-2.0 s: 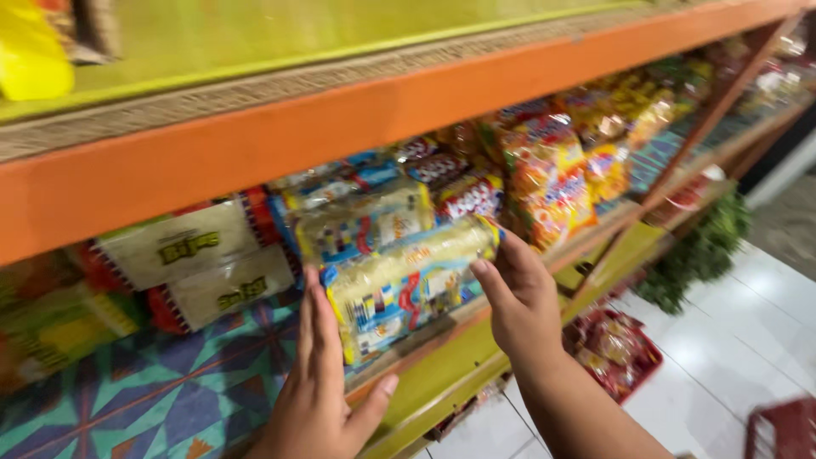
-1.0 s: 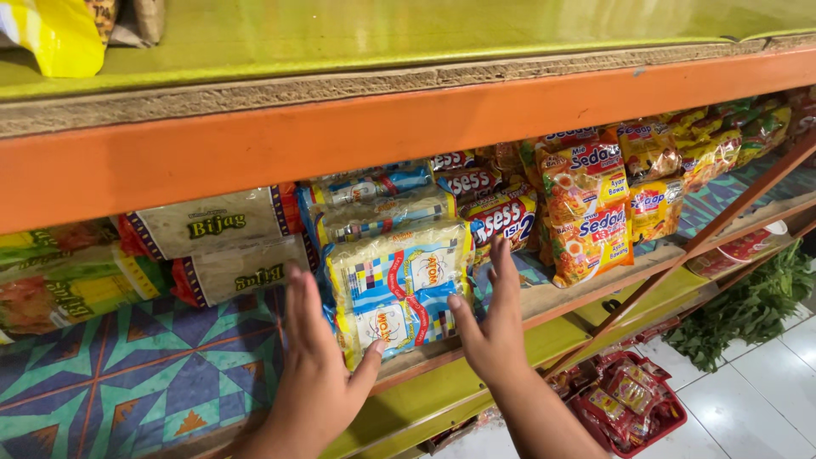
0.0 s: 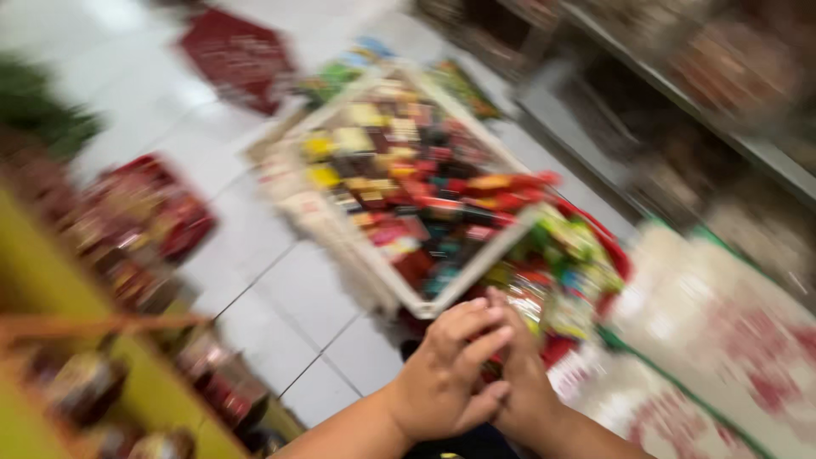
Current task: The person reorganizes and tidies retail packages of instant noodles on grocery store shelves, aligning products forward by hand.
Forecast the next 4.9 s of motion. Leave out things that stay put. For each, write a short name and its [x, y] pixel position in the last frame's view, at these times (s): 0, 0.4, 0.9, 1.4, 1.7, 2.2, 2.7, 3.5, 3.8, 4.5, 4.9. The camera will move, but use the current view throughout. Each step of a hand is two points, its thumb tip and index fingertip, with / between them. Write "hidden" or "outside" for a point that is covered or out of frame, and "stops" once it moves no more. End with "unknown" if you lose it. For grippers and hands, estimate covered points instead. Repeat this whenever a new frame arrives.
blue and yellow Atom noodle pack: [574, 301] [574, 301] [590, 321] [414, 270] outside hidden hidden hidden hidden hidden hidden
left hand: [503, 388]/[504, 330] [544, 377]/[548, 317] [548, 369]/[544, 306] [360, 322]/[310, 274] outside unknown
right hand: [469, 373]/[499, 301] [545, 338]/[589, 306] [583, 342]/[585, 330] [455, 254]/[442, 207] [147, 311]/[158, 301] unknown

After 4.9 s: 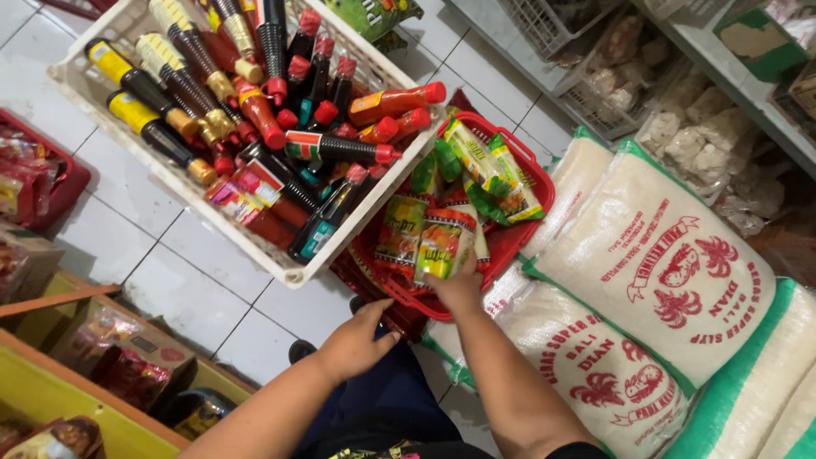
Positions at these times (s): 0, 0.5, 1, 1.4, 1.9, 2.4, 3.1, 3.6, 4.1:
red-edged Bijag noodle pack: [444, 247] [431, 255] outside hidden hidden hidden hidden hidden hidden
left hand: [403, 334]/[394, 292] [299, 386]/[280, 308] unknown
right hand: [417, 271]/[479, 236] [461, 317]/[453, 211] outside unknown

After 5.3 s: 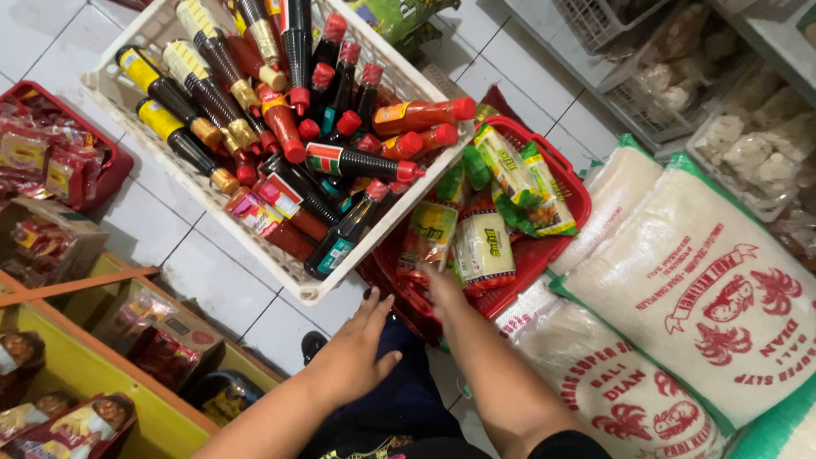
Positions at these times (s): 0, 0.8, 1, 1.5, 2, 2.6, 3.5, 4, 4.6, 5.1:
red-edged Bijag noodle pack: [428, 238] [177, 422] outside outside outside hidden hidden hidden hidden hidden
red-edged Bijag noodle pack: [485, 247] hidden hidden hidden hidden hidden [475, 254] [478, 272] [379, 350] outside
left hand: [398, 360]/[388, 295] outside outside unknown
right hand: [411, 249]/[420, 249] [334, 318]/[302, 249] [180, 397]/[133, 355] outside outside outside [455, 281]/[492, 246] [481, 291]/[510, 265] [451, 370]/[413, 318] outside

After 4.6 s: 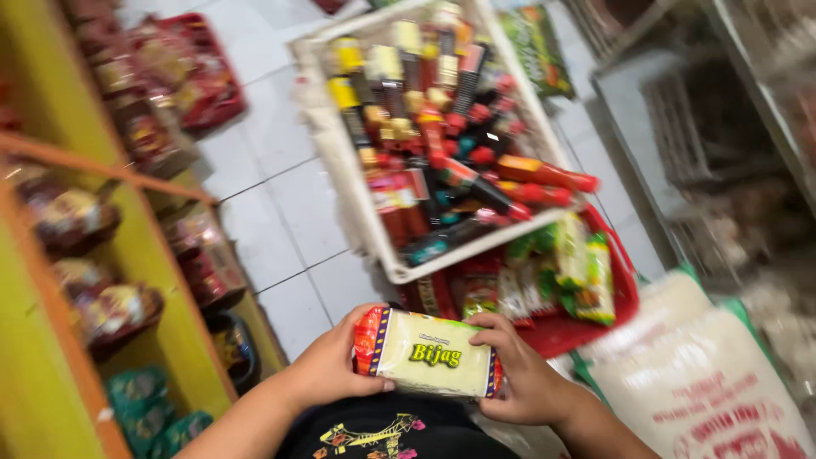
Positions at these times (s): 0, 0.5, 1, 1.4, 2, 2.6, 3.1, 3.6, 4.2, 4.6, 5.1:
red-edged Bijag noodle pack: [428, 353] outside hidden outside outside hidden hidden hidden hidden hidden hidden
red-edged Bijag noodle pack: [479, 296] [479, 296] [479, 296] [479, 296] [479, 296] [479, 296] [479, 296] [479, 296] [476, 299] [471, 321] [248, 364]
left hand: [389, 387]/[385, 308] outside unknown
right hand: [481, 399]/[473, 339] [143, 440]/[32, 441] unknown

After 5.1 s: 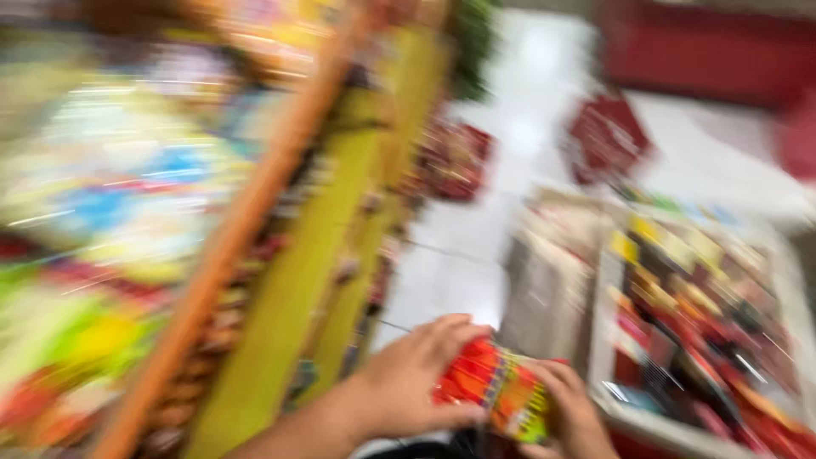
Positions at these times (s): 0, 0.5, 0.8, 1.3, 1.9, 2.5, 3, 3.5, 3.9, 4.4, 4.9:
red-edged Bijag noodle pack: [497, 389] [9, 341] outside outside outside stops
green and yellow noodle pack: outside outside outside outside outside outside outside outside outside [381, 368] outside
left hand: [475, 419]/[477, 327] [115, 429]/outside outside [6, 375]/outside [315, 407]/[323, 398] outside outside [564, 455]/outside [543, 406]/[555, 404] [313, 429]/[273, 363] outside
right hand: [516, 435]/[529, 367] [207, 307]/[142, 272] [73, 286]/outside [102, 329]/[22, 256] [342, 411]/[335, 402] outside outside outside outside [448, 392]/[461, 307] [73, 455]/outside

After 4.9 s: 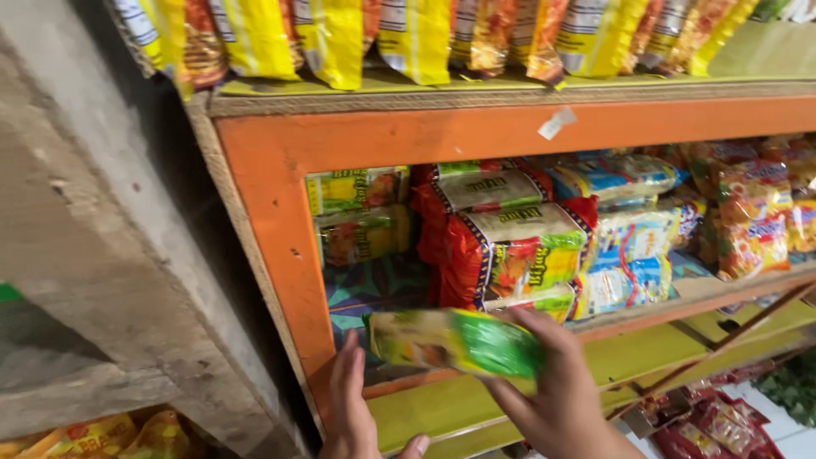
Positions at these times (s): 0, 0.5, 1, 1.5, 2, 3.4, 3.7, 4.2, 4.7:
green and yellow noodle pack: [456, 342] [381, 247] [374, 238] [379, 240] [393, 241] hidden hidden hidden hidden
left hand: [417, 428]/[352, 350] [392, 428]/[381, 377] [377, 447]/[387, 392] outside/[377, 404] [390, 455]/[380, 397] outside outside outside outside
right hand: [488, 377]/[524, 316] [357, 289]/[330, 249] [330, 274]/[331, 226] [331, 279]/[328, 235] [344, 283]/[334, 239] outside outside outside outside

